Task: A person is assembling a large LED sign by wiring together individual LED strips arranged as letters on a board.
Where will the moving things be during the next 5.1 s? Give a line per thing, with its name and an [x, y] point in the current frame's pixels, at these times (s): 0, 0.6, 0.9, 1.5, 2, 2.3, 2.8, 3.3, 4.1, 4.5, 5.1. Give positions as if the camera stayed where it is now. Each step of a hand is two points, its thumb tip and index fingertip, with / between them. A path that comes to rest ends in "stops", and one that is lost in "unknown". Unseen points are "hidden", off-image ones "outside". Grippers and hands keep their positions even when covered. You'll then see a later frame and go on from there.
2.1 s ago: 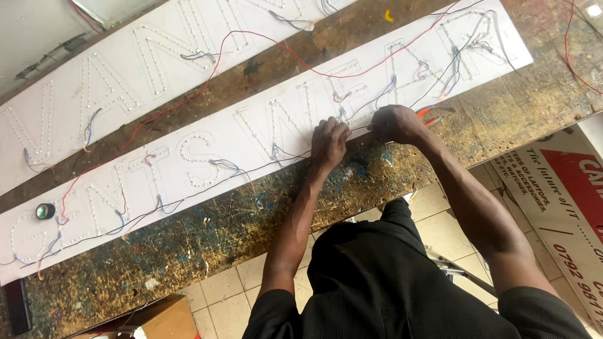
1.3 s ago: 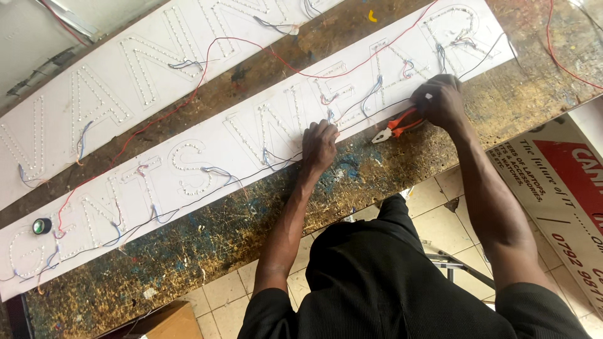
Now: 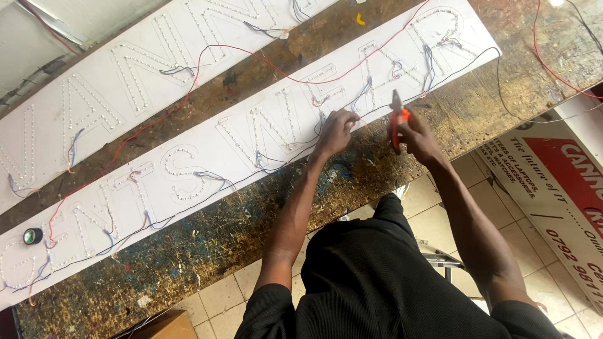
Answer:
orange-handled pliers: [399, 118] [375, 126] [374, 125] [366, 123] [370, 125] [371, 124] [369, 123] [367, 124] [375, 125] [373, 123] [370, 124]
left hand: [352, 123]/[360, 120] [351, 119]/[359, 114] [354, 121]/[360, 118] [355, 125]/[362, 121] [358, 123]/[360, 117] [354, 124]/[357, 122] [352, 121]/[360, 124] [350, 121]/[353, 128] [352, 121]/[356, 127] [348, 120]/[355, 117] [343, 118]/[343, 106]
right hand: [395, 126]/[394, 108] [377, 140]/[378, 137] [377, 139]/[378, 136] [361, 139]/[368, 135] [355, 141]/[361, 127] [355, 141]/[359, 130] [354, 141]/[356, 130] [358, 145]/[356, 131] [361, 136]/[360, 127] [356, 136]/[360, 129] [353, 138]/[354, 129]

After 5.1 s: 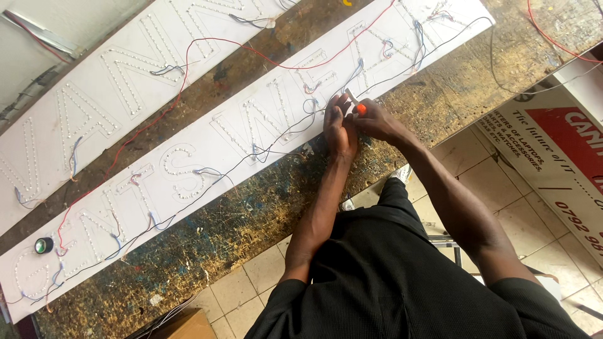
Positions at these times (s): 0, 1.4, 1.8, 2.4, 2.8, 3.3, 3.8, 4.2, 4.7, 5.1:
right hand: [347, 125]/[348, 116] [349, 125]/[351, 123] [350, 121]/[349, 116] [353, 120]/[354, 119] stops

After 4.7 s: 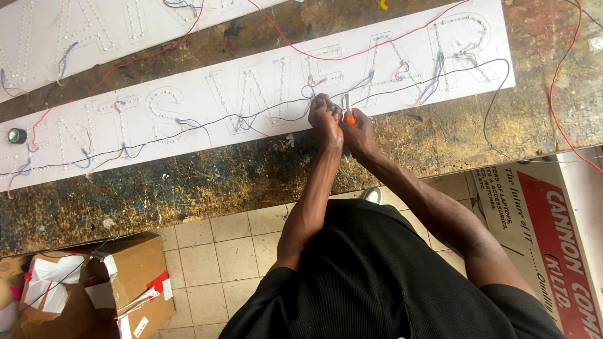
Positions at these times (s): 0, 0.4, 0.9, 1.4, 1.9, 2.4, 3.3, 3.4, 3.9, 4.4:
orange-handled pliers: [350, 119] [350, 119] [350, 119] [353, 119] [348, 122] [343, 122] [363, 118] [373, 121] [387, 128] [387, 128]
long black wire: [342, 110] [342, 110] [343, 110] [344, 110] [340, 110] [335, 110] [332, 98] [338, 99] [340, 105] [336, 106]
left hand: [320, 101]/[329, 95] [322, 101]/[329, 97] [323, 101]/[330, 97] [318, 102]/[326, 94] [324, 103]/[332, 91] [318, 99]/[326, 96] [315, 97]/[319, 89] [314, 94]/[317, 85] [321, 97]/[326, 90] [312, 100]/[319, 94]
right hand: [337, 125]/[341, 122] [339, 127]/[342, 123] [339, 125]/[345, 121] [344, 127]/[345, 122] [338, 131]/[337, 124] [331, 123]/[333, 125] [363, 129]/[358, 116] [383, 128]/[370, 115] [342, 112]/[340, 102] [341, 105]/[344, 109]

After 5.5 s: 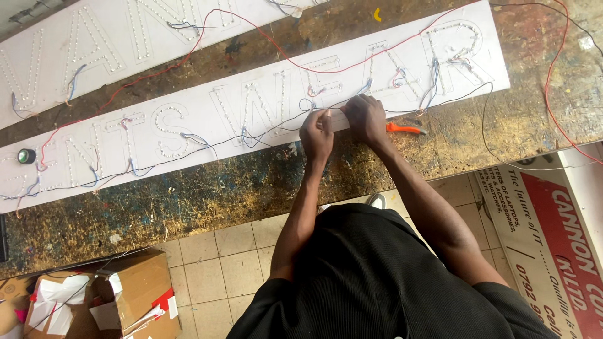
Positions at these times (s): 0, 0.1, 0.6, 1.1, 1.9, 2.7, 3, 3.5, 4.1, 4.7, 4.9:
long black wire: [335, 108] [337, 109] [338, 110] [339, 111] [344, 109] [350, 108] [353, 113] [350, 119] stops
left hand: [328, 113]/[328, 111] [336, 111]/[333, 103] [336, 108]/[334, 112] [337, 111]/[334, 113] [339, 109]/[342, 107] [343, 109]/[346, 103] [353, 118]/[354, 116] [346, 123]/[351, 123] [343, 122]/[346, 122] stops
right hand: [340, 107]/[347, 110] [339, 110]/[347, 111] [341, 110]/[346, 111] [348, 108]/[345, 100] [346, 127]/[353, 123] [356, 128]/[357, 127] [355, 127]/[358, 121] [351, 127]/[351, 119] [349, 128]/[348, 122] [352, 125]/[355, 117] [350, 126]/[352, 125]

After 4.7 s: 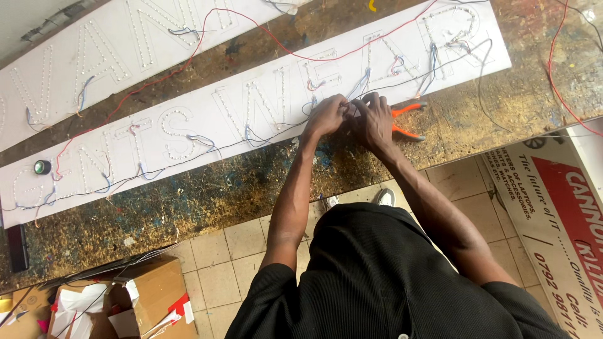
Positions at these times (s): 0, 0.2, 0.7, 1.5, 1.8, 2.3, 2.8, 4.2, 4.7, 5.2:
left hand: [345, 112]/[348, 111] [345, 111]/[347, 110] [346, 114]/[353, 108] [352, 113]/[354, 112] [355, 111]/[352, 111] [357, 114]/[352, 113] [353, 114]/[351, 118] [349, 110]/[350, 112] stops
right hand: [354, 116]/[357, 108] [352, 117]/[354, 115] [353, 120]/[355, 121] [357, 123]/[356, 125] [362, 101]/[360, 109] [358, 102]/[356, 104] [356, 102]/[354, 102] [357, 102]/[353, 96] [367, 95]/[363, 90] [351, 121]/[350, 104]

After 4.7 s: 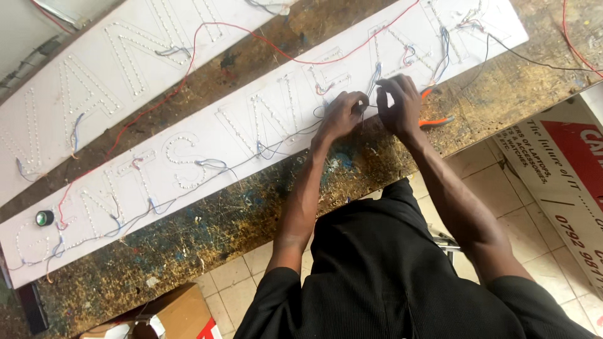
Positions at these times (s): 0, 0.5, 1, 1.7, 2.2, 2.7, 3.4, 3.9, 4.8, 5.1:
right hand: [381, 87]/[376, 83] [368, 118]/[365, 100] [363, 110]/[366, 111] [366, 94]/[367, 81] [370, 104]/[372, 82] [371, 105]/[374, 90] [368, 116]/[366, 104] [371, 108]/[364, 103] [371, 114]/[363, 107] [366, 103]/[365, 108]

